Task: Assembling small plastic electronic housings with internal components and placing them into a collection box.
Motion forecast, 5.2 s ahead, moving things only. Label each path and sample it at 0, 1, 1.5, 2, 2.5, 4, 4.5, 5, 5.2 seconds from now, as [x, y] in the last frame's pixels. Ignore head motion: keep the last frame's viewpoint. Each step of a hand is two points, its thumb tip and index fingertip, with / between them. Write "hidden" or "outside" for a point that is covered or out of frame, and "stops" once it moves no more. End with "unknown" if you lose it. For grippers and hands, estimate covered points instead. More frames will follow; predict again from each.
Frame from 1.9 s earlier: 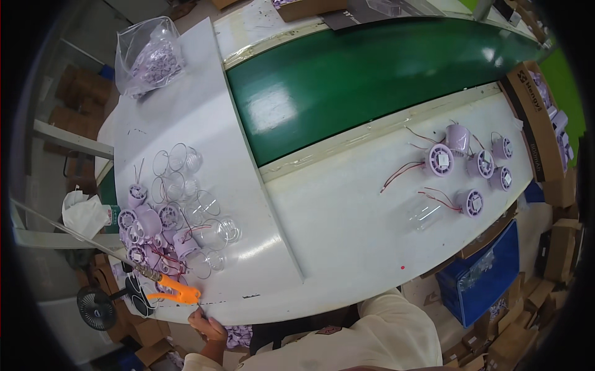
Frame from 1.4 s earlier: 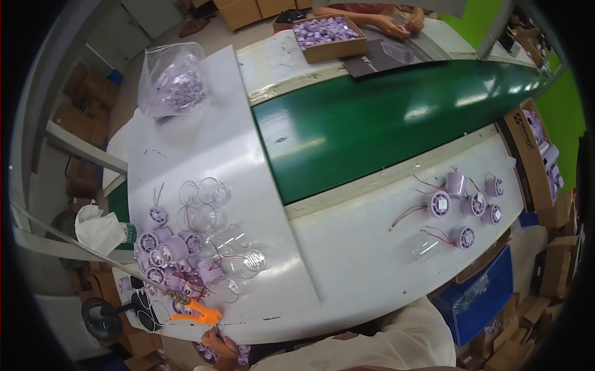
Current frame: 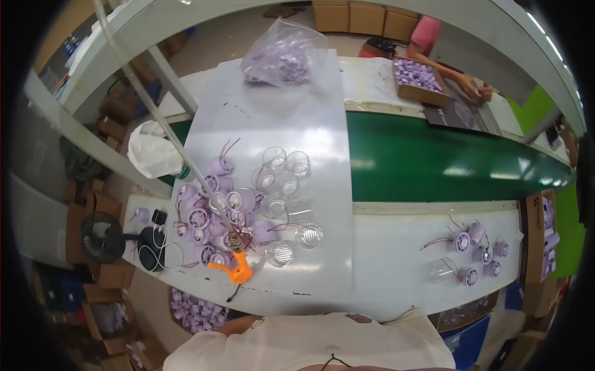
orange air blow gun: [240, 270] [240, 270] [237, 260] [164, 233] stops
purple wired housing: [206, 254] [206, 254] [206, 254] [206, 254] [206, 254] [298, 323] [339, 303] [331, 310] [323, 317]
clear plastic cup: [279, 253] [279, 253] [279, 253] [279, 253] [279, 253] [279, 253] [275, 254] [270, 312] [276, 312]
left hand: [275, 298]/[268, 284] [267, 318]/[266, 306] [234, 280]/[229, 278] [167, 258]/[164, 256] [213, 257]/[192, 245] [271, 316]/[266, 313] [280, 267]/[265, 246] [254, 291]/[291, 297] [261, 290]/[295, 301]
right hand: [362, 249]/[365, 236] [341, 300]/[346, 286] [344, 311]/[348, 302] [346, 305]/[351, 291] [349, 313]/[350, 303] [280, 323]/[279, 319] [328, 295]/[329, 295] [301, 305]/[301, 306] [289, 319]/[290, 319]

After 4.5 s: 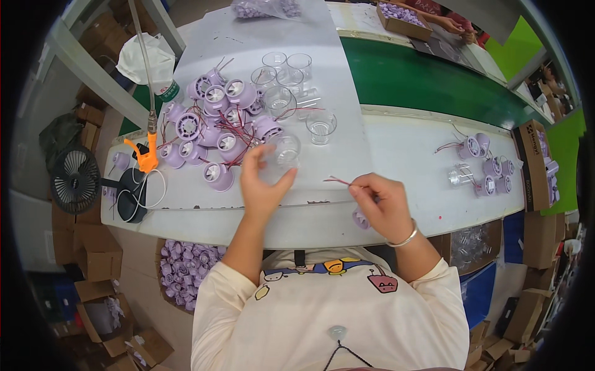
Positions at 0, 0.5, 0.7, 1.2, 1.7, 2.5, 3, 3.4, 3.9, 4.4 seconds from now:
purple wired housing: [363, 216] [355, 225] [345, 234] [331, 236] [330, 187] [329, 196] [329, 201] [312, 223] [303, 214] [299, 192]
clear plastic cup: [283, 152] [287, 217] [294, 220] [291, 215] [300, 214] [295, 216] [284, 215] [301, 222] [302, 213] [302, 202]
left hand: [289, 172]/[269, 149] [261, 194]/[311, 195] [271, 193]/[315, 203] [309, 234]/[291, 188] [300, 228]/[300, 186] [276, 201]/[298, 199] [247, 225]/[268, 188] [268, 248]/[286, 178] [321, 230]/[289, 168] [271, 163]/[296, 167]
right hand: [355, 189]/[356, 190] [328, 199]/[327, 203] [314, 221]/[315, 224] [312, 217]/[309, 218] [317, 219]/[317, 208] [310, 218]/[308, 207] [323, 220]/[321, 188] [316, 219]/[311, 184] [316, 197]/[293, 177] [331, 190]/[306, 172]

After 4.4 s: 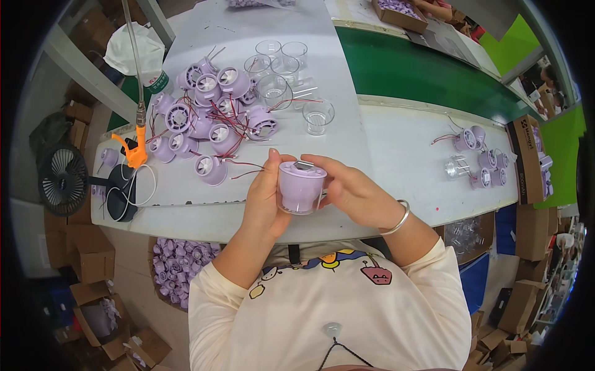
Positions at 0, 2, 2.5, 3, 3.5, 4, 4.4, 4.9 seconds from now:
purple wired housing: [301, 184] [449, 44] stops
purple wired housing: [210, 169] [351, 219] [344, 207] [352, 217] [357, 210] [363, 202] [361, 208] [364, 209]
clear plastic cup: [300, 194] [440, 79] [440, 79] [440, 79] [440, 79] [440, 79] [440, 79] hidden
clear plastic cup: [318, 117] [318, 117] [318, 117] [318, 117] [316, 130] [320, 200] [314, 198] [310, 188]
left hand: [266, 153]/[292, 158] [324, 250]/[329, 238] [332, 220]/[336, 176] [327, 184]/[327, 196] [317, 137]/[301, 121] [305, 177]/[333, 190] [297, 175]/[318, 169] [310, 219]/[303, 162]
right hand: [333, 181]/[303, 163] [345, 246]/[339, 218] [333, 225]/[338, 203] [338, 204]/[337, 195] [380, 157]/[380, 153] [335, 195]/[332, 191] [335, 196]/[331, 193] [338, 188]/[335, 190]

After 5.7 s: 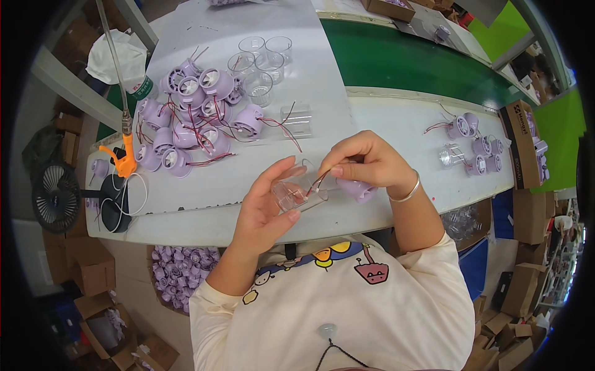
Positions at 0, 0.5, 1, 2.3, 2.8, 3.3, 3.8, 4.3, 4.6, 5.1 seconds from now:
purple wired housing: [357, 186] [357, 212] [305, 218] [291, 191] [304, 142] [384, 60] [400, 59] stops
purple wired housing: [175, 161] [175, 161] [175, 161] [175, 161] [175, 161] [177, 162] [287, 183] [330, 227] hidden hidden
clear plastic cup: [299, 189] [303, 188] [284, 187] [288, 203] [300, 149] [382, 65] [398, 64] stops
clear plastic cup: [296, 121] [296, 121] [296, 121] [296, 121] [296, 121] [296, 121] [296, 121] [296, 121] [300, 122] [321, 158]
left hand: [296, 214]/[291, 161] [304, 204]/[276, 151] [258, 183]/[275, 167] [279, 173]/[286, 163] [255, 165]/[262, 146] [191, 162]/[167, 154] [282, 198]/[264, 165] [316, 198]/[323, 208] [318, 138]/[316, 112] [328, 178]/[320, 132]
right hand: [333, 174]/[325, 175] [315, 202]/[309, 203] [315, 229]/[300, 179] [341, 166]/[296, 140] [307, 163]/[316, 108] [375, 64]/[399, 50] [286, 215]/[278, 159] [324, 222]/[317, 209] [370, 148]/[370, 146] [356, 167]/[355, 162]

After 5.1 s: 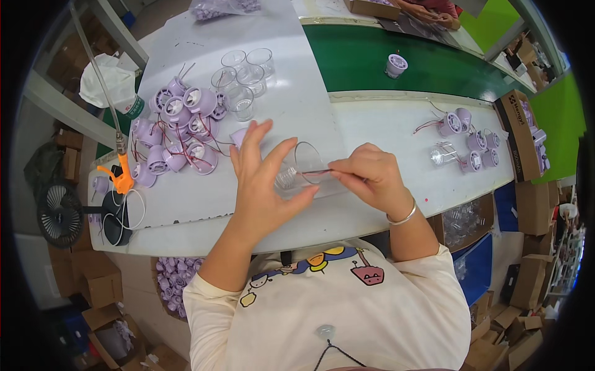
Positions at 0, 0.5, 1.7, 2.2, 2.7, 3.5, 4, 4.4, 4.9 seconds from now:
purple wired housing: hidden hidden [270, 211] [266, 228] [261, 206] [362, 63] [407, 71] stops
purple wired housing: [241, 139] [241, 139] [241, 139] [241, 139] [241, 139] [241, 139] [241, 139] [270, 146] [282, 197]
clear plastic cup: [297, 170] [281, 205] [250, 217] [255, 231] [262, 214] [360, 69] [405, 75] stops
left hand: [310, 187]/[297, 144] [309, 231]/[286, 166] [226, 247]/[252, 167] [258, 288]/[273, 198] [248, 170]/[274, 168] [246, 173]/[224, 160] [271, 172]/[258, 170] [267, 177]/[269, 181] [263, 191]/[265, 182]
right hand: [337, 175]/[336, 170] [309, 203]/[306, 199] [310, 213]/[288, 169] [302, 220]/[271, 185] [327, 166]/[296, 155] [354, 72]/[373, 55] [268, 151]/[260, 114] [265, 161]/[269, 132] [278, 218]/[253, 163]

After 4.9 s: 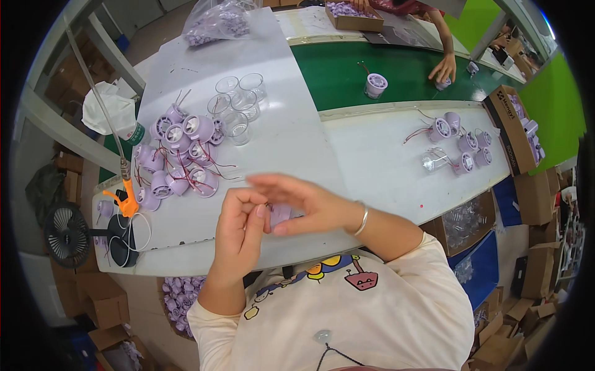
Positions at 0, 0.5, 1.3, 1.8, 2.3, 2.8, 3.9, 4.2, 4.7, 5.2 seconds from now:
purple wired housing: [280, 214] [300, 208] [327, 200] [319, 223] [316, 223] [298, 215] [270, 223] [266, 219] [256, 210] [263, 211]
clear plastic cup: [236, 128] [235, 127] [281, 212] [277, 213] [287, 216] [264, 219] [269, 227] [267, 222] [261, 220] [269, 222]
left hand: [262, 209]/[263, 201] [245, 138]/[229, 133] [254, 214]/[293, 185] [297, 226]/[258, 190] [295, 222]/[291, 191] [228, 250]/[246, 198] [232, 255]/[260, 198] [279, 255]/[257, 193] [229, 188]/[251, 184] [239, 187]/[267, 181]
right hand: [277, 233]/[251, 184] [311, 158]/[310, 153] [305, 179]/[304, 181] [293, 198]/[293, 203] [291, 214]/[289, 218] [292, 168]/[270, 202] [300, 231]/[265, 192] [297, 220]/[264, 185] [306, 179]/[276, 164] [278, 237]/[264, 180]

